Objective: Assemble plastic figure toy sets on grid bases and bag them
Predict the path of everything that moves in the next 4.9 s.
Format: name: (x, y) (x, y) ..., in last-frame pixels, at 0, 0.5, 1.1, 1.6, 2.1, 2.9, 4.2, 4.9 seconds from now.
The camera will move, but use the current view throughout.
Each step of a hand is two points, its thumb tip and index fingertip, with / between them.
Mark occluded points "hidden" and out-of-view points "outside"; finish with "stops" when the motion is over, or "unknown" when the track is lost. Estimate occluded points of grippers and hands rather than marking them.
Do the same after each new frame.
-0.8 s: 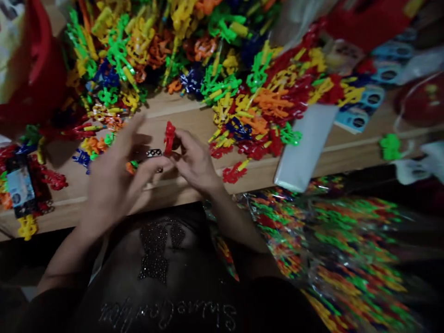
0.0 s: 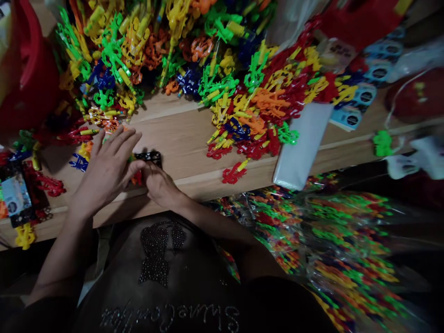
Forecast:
black grid base with colorful figures: (139, 164) (139, 164) (134, 167) (133, 171) (133, 172) (133, 177) (131, 177) (135, 177)
red plastic figure: (137, 176) hidden hidden hidden (128, 185) hidden hidden hidden
green plastic figure: hidden hidden hidden (124, 131) (124, 131) (124, 131) (124, 131) (151, 152)
left hand: (140, 157)/(142, 136) (141, 160)/(144, 151) (132, 164)/(135, 155) (131, 172)/(134, 161) (124, 162)/(132, 146) (134, 169)/(137, 156) (135, 169)/(139, 153) (134, 171)/(139, 145)
right hand: (148, 182)/(135, 173) (135, 93)/(128, 90) (125, 70)/(127, 66) (175, 120)/(165, 121) (172, 148)/(162, 147) (142, 178)/(128, 172) (132, 168)/(122, 169) (152, 168)/(143, 157)

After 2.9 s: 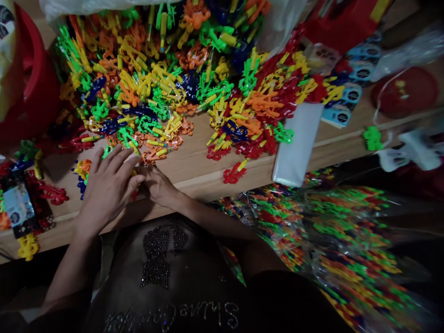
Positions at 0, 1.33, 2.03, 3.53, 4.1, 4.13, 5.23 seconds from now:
green plastic figure: (128, 138) (128, 138) (153, 157) (143, 197) stops
orange plastic figure: (151, 151) (151, 151) (151, 151) (145, 168) hidden hidden (142, 184)
green plastic figure: hidden hidden hidden (152, 129) (152, 129) (152, 129) (141, 165)
left hand: (138, 174)/(140, 161) (139, 174)/(141, 158) (138, 176)/(142, 151) (148, 181)/(146, 154) (150, 184)/(153, 176) (150, 182)/(152, 179) (147, 173)/(146, 147)
right hand: (144, 183)/(130, 177) (134, 174)/(124, 175) (154, 173)/(144, 162) (154, 182)/(138, 170) (145, 186)/(137, 182) (146, 186)/(137, 183) (147, 171)/(139, 170)

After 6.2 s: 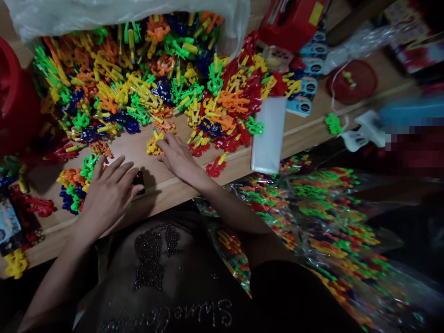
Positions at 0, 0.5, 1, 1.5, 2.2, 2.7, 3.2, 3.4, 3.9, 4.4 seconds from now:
black grid base with colorful figures: (94, 185) (86, 188) (84, 190) (84, 192) (81, 190) (90, 188) (82, 192) (83, 190) (83, 190) (90, 191)
yellow plastic figure: (155, 144) (130, 142) (132, 173) (144, 181) (136, 189) (127, 198) stops
orange plastic figure: (149, 147) (133, 151) (134, 148) (134, 148) (130, 151) (135, 164) hidden hidden hidden (119, 186)
red plastic figure: hidden hidden (197, 149) (197, 149) (197, 149) (197, 149) (197, 149) (197, 149) (187, 153) (177, 157)
left hand: (140, 184)/(140, 169) (124, 182)/(132, 172) (122, 175)/(125, 151) (122, 180)/(131, 159) (137, 190)/(136, 179) (126, 178)/(125, 153) (130, 177)/(133, 170) (128, 177)/(130, 176) (127, 178)/(130, 175) (113, 172)/(117, 152)
right hand: (160, 153)/(154, 146) (141, 148)/(136, 142) (143, 178)/(138, 177) (145, 191)/(137, 191) (144, 149)/(132, 152) (141, 179)/(124, 168) unknown

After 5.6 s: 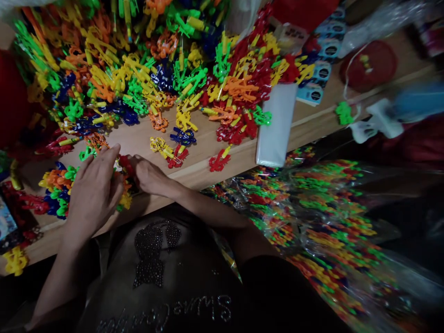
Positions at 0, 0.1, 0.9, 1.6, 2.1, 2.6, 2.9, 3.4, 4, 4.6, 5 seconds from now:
black grid base with colorful figures: (76, 190) (75, 189) (77, 190) (74, 192) (76, 192) (72, 194) (72, 193) (76, 190) (73, 193) (70, 192) (58, 202)
yellow plastic figure: (161, 147) (161, 147) (161, 147) (160, 149) (142, 176) (133, 186) (127, 192) (115, 205) stops
red plastic figure: (177, 157) (177, 157) (177, 157) (177, 157) (177, 157) (177, 157) (178, 158) (146, 153) hidden hidden hidden
left hand: (121, 175)/(125, 145) (129, 175)/(132, 150) (126, 172)/(132, 147) (124, 172)/(133, 151) (128, 172)/(136, 151) (139, 177)/(140, 156) (135, 179)/(138, 163) (123, 171)/(127, 148) (132, 172)/(137, 159) (133, 175)/(136, 178) (119, 183)/(124, 176)
right hand: (131, 172)/(119, 168) (126, 174)/(113, 173) (132, 172)/(115, 169) (170, 157)/(165, 149) (147, 186)/(132, 173) (142, 187)/(127, 181) (186, 147)/(172, 148) (152, 168)/(141, 153) (137, 178)/(122, 177) (137, 179)/(126, 180) (153, 137)/(145, 128)

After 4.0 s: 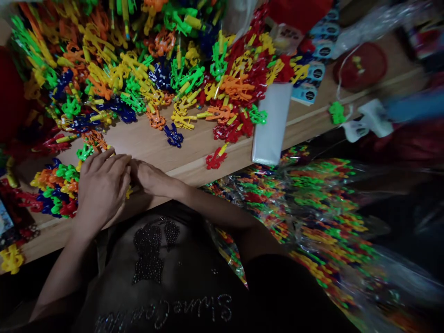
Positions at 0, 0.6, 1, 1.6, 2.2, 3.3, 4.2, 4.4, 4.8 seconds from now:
black grid base with colorful figures: (71, 189) (67, 188) (55, 199) (56, 198) (54, 194) (51, 197) (113, 179) stops
orange plastic figure: (156, 119) (156, 119) (151, 116) (131, 138) (112, 159) hidden hidden hidden hidden
dark blue plastic figure: (173, 136) (173, 136) (173, 136) (173, 136) (173, 136) (173, 136) (182, 133) (178, 126) (170, 109)
small yellow cap: hidden hidden hidden hidden hidden hidden hidden (196, 133) (194, 124)
left hand: (130, 169)/(135, 156) (131, 172)/(134, 175) (117, 180)/(122, 173) (106, 173)/(111, 151) (105, 174)/(108, 145) (112, 174)/(115, 164) (172, 133)/(179, 140) (175, 131)/(184, 140) (168, 120)/(174, 109)
right hand: (135, 176)/(120, 174) (135, 177)/(125, 178) (151, 135)/(143, 126) unknown

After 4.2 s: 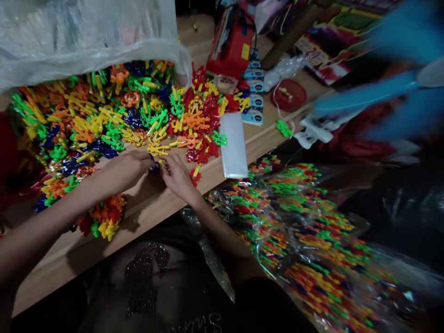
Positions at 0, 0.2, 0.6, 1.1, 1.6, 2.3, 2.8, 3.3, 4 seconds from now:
dark blue plastic figure: (155, 165) (152, 159) (145, 146) (134, 136) (136, 140) (126, 134) hidden hidden hidden
yellow plastic figure: hidden hidden hidden (151, 151) (151, 151) (151, 151) (157, 142) (153, 154) (153, 157)
small yellow cap: hidden (169, 163) (168, 155) (159, 144) (161, 143) (165, 143) (176, 144) (161, 150) hidden
left hand: (145, 167)/(155, 171) (152, 163)/(161, 169) (144, 155)/(148, 146) (143, 141)/(135, 130) (148, 140)/(139, 138) (145, 144)/(137, 143) (154, 160)/(157, 154) (152, 154)/(149, 154) (155, 157)/(153, 154)
right hand: (162, 167)/(155, 157) (170, 167)/(163, 157) (173, 158)/(165, 149) (159, 148)/(153, 143) (152, 147)/(152, 140) (158, 147)/(159, 144) (169, 145)/(169, 138) (161, 153)/(156, 149) (158, 157)/(156, 153)

